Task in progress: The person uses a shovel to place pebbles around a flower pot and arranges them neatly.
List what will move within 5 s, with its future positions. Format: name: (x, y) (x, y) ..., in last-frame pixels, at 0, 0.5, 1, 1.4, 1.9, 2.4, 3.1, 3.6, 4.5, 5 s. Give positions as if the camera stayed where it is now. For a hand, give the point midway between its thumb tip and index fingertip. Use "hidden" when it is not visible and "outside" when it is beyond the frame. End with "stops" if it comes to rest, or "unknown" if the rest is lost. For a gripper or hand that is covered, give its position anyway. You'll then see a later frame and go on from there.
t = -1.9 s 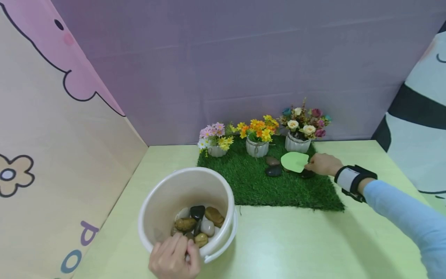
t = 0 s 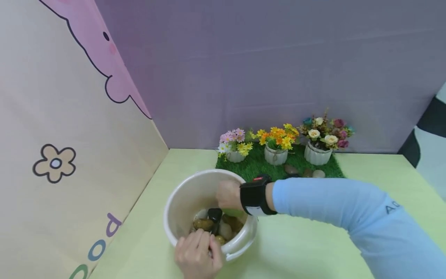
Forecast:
green toy shovel: (218, 213) (221, 234) (207, 226) (203, 217) (200, 211) (206, 195) (253, 165) (302, 170) (322, 189) (330, 184)
dark gray oblong pebble: hidden hidden hidden (180, 229) (175, 218) (183, 198) (231, 162) (281, 164) (304, 183) (304, 184)
round tan pebble: (220, 240) (210, 234) (199, 228) (190, 223) (190, 210) (198, 193) (245, 161) (295, 166) (319, 183) (320, 178)
right hand: (229, 199) (233, 229) (225, 226) (222, 217) (220, 209) (227, 196) (271, 173) (317, 180) (337, 199) (347, 190)

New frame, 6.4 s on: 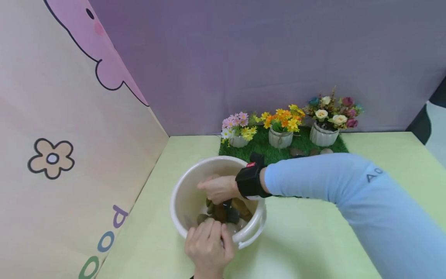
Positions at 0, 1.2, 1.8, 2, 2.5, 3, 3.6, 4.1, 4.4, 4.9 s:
green toy shovel: hidden (228, 222) (215, 206) (206, 194) (219, 190) (219, 208) (226, 218) (229, 218) (225, 217) (221, 209)
right hand: (220, 190) (240, 219) (228, 205) (226, 190) (233, 189) (232, 200) (235, 210) (237, 215) (237, 213) (236, 206)

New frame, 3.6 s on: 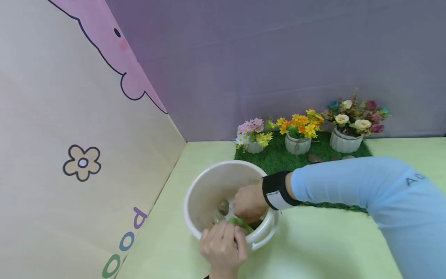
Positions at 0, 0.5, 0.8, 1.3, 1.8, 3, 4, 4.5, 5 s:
green toy shovel: (240, 224) (242, 224) (238, 223) (234, 215) (228, 208) (223, 192) (258, 169) (285, 163) (299, 165)
gray-brown pebble: hidden hidden hidden (213, 219) (211, 211) (207, 191) (242, 166) (269, 158) (285, 159)
round white pebble: hidden hidden hidden (230, 219) (226, 211) (225, 191) (259, 168) (287, 163) (301, 165)
right hand: (248, 216) (250, 222) (250, 219) (249, 212) (245, 209) (245, 194) (275, 173) (302, 169) (316, 174)

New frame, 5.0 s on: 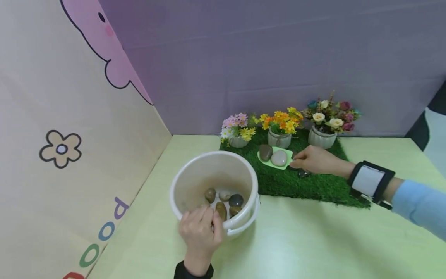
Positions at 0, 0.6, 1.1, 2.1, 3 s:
green toy shovel: (278, 158) (290, 160) (296, 161) (295, 167) (293, 158)
gray-brown pebble: (266, 153) (279, 153) (283, 153) (274, 153) (274, 153)
round white pebble: (279, 158) (289, 160) (292, 160) (284, 161) (273, 165)
right hand: (293, 167) (303, 172) (308, 172) (308, 177) (309, 169)

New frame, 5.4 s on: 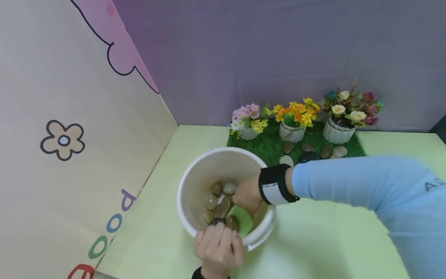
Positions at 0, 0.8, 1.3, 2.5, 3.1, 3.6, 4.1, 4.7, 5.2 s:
green toy shovel: hidden (217, 199) (214, 193) (280, 153) (283, 154) (284, 156) (281, 120) (221, 177) (234, 202)
oval brown pebble: hidden (206, 207) (201, 199) (266, 151) (273, 151) stops
left hand: (233, 237) (231, 223) (231, 219) (204, 158) (206, 159) (206, 162) (206, 160) stops

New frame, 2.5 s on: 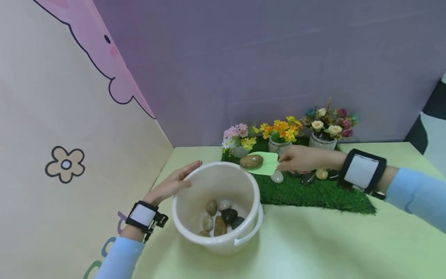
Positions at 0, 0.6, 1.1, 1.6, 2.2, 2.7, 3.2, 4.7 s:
green toy shovel: (265, 164) (271, 166) (273, 168) (265, 135) (213, 191) (227, 214) (224, 225) (216, 173)
oval brown pebble: (252, 161) (261, 164) stops
glossy black pebble: (229, 215) (229, 215) (229, 215) (229, 215) (229, 215) (229, 215) (217, 231) (199, 171)
right hand: (283, 172) (285, 173) (285, 172) (276, 151) (228, 188) (238, 205) (240, 216) (238, 176)

